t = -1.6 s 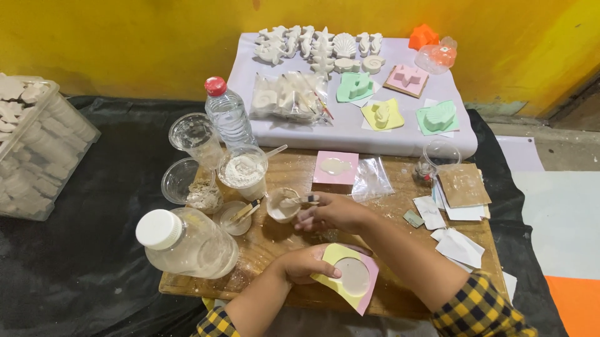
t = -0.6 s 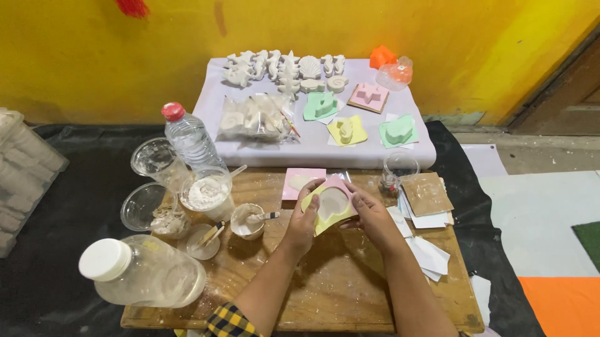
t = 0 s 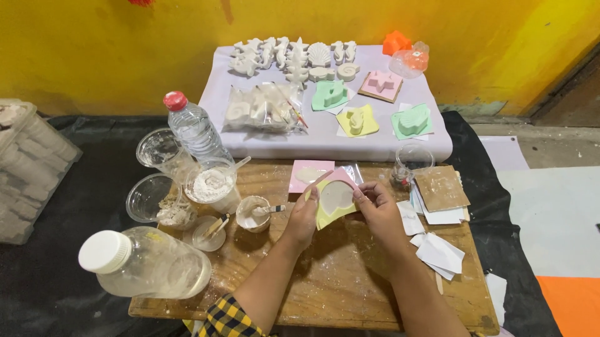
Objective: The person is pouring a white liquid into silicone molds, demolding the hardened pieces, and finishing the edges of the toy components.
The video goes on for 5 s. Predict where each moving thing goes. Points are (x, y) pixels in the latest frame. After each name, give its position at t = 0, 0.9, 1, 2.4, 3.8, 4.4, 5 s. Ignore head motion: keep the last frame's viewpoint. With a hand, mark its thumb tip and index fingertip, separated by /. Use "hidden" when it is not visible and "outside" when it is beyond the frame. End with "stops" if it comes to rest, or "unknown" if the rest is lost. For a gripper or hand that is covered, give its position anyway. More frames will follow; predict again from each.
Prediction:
white plaster spiral shell: (337, 197) (338, 201) (337, 201) (339, 202) (343, 192) (348, 191) (348, 193)
left hand: (315, 186)/(332, 172) (314, 184)/(331, 181) (312, 185)/(332, 182) (312, 186)/(336, 184) (310, 190)/(325, 177) (314, 191)/(331, 180) (314, 192)/(330, 179)
right hand: (355, 192)/(354, 192) (360, 198)/(364, 204) (360, 199)/(364, 204) (355, 195)/(356, 197) (368, 190)/(360, 186) (374, 188)/(361, 180) (371, 187)/(360, 179)

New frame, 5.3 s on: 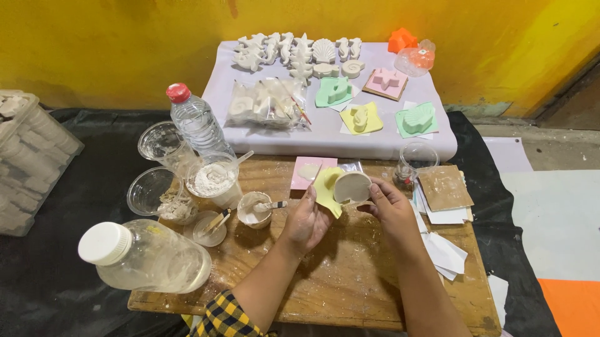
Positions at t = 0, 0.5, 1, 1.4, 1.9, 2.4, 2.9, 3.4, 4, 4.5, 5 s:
yellow and pink silicone mold: (328, 189) (325, 188) (328, 207) (329, 211) (334, 206) (329, 206) (335, 213) (356, 234) (350, 230) stops
white plaster spiral shell: (352, 188) (378, 174) (379, 175) (378, 175) (380, 173) (380, 174) (377, 175) (377, 176) (368, 181) (343, 187) (339, 186)
left hand: (311, 187)/(328, 174) (315, 193)/(318, 174) (339, 213)/(329, 196) (332, 212)/(328, 197) (340, 223)/(333, 204) (330, 220)/(330, 206) (342, 227)/(335, 205) (335, 239)/(351, 225) (337, 212)/(340, 193) (313, 196)/(338, 182) (320, 197)/(333, 174)
right hand: (373, 187)/(362, 177) (403, 179)/(387, 175) (404, 179)/(388, 176) (403, 180)/(386, 177) (405, 177)/(388, 175) (405, 178)/(388, 175) (405, 180)/(388, 176) (403, 181)/(388, 177) (391, 183)/(383, 174) (346, 199)/(346, 184) (374, 191)/(374, 173)

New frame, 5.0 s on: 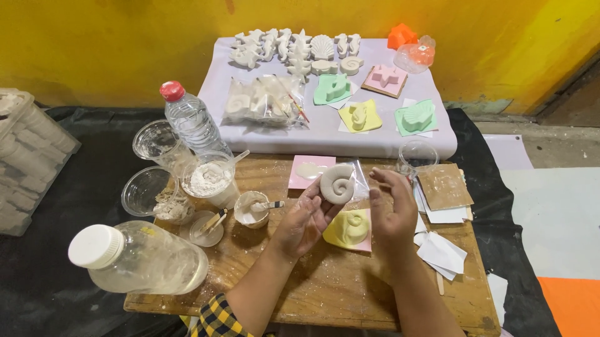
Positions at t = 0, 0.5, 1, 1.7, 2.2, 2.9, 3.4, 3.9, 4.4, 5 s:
white plaster spiral shell: (337, 184) (348, 197) (352, 202) (339, 190) (341, 191) (344, 192) (350, 199) stops
left hand: (319, 196)/(331, 173) (336, 210)/(341, 180) (342, 216)/(346, 185) (332, 202)/(333, 172) (334, 203)/(336, 172) (334, 207)/(337, 177) (339, 213)/(342, 183) stops
right hand: (374, 190)/(374, 171) (369, 190)/(365, 168) (383, 185)/(375, 174) (367, 230)/(381, 170) (366, 227)/(371, 175) (387, 185)/(391, 171) (360, 188)/(365, 184) (362, 189)/(366, 181) (361, 195)/(372, 169) (357, 196)/(364, 177)

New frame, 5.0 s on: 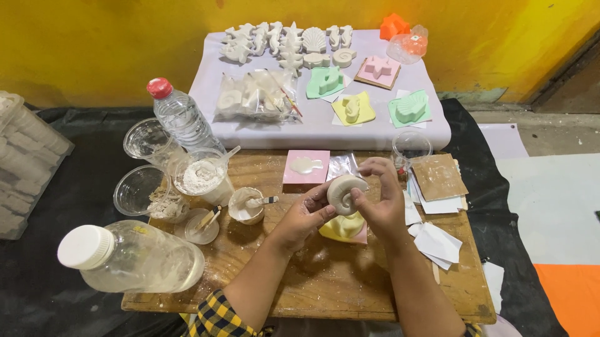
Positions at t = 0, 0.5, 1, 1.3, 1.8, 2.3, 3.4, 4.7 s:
white plaster spiral shell: (347, 194) (349, 194) (351, 196) (352, 196) (351, 197) (347, 194) (341, 187) (322, 185)
left hand: (336, 209)/(340, 178) (338, 211)/(341, 179) (341, 211)/(344, 178) (341, 211)/(345, 179) (341, 210)/(343, 180) (337, 209)/(339, 178) (331, 206)/(330, 171) (297, 176)/(318, 162)
right hand: (352, 189)/(359, 169) (339, 197)/(363, 158) (343, 200)/(360, 158) (343, 201)/(359, 159) (346, 200)/(361, 157) (346, 193)/(365, 155) (346, 198)/(348, 170) (393, 175)/(389, 180)

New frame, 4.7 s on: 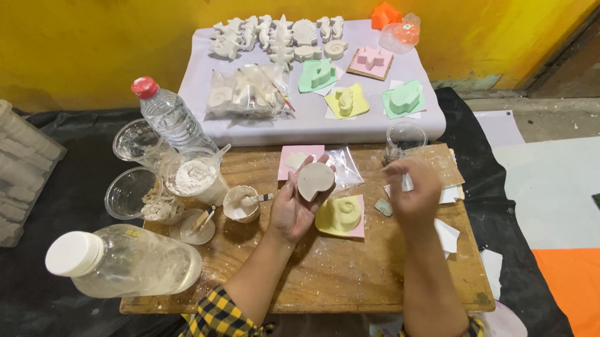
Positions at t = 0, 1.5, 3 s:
white plaster spiral shell: (316, 181) (317, 178) (324, 191)
small gray sandpaper piece: hidden (365, 159) (344, 174)
left hand: (290, 172)/(311, 157) (298, 173)/(316, 154) (309, 178)/(326, 166)
right hand: (387, 168)/(383, 174) (357, 175)/(363, 178) (344, 180)/(350, 169)

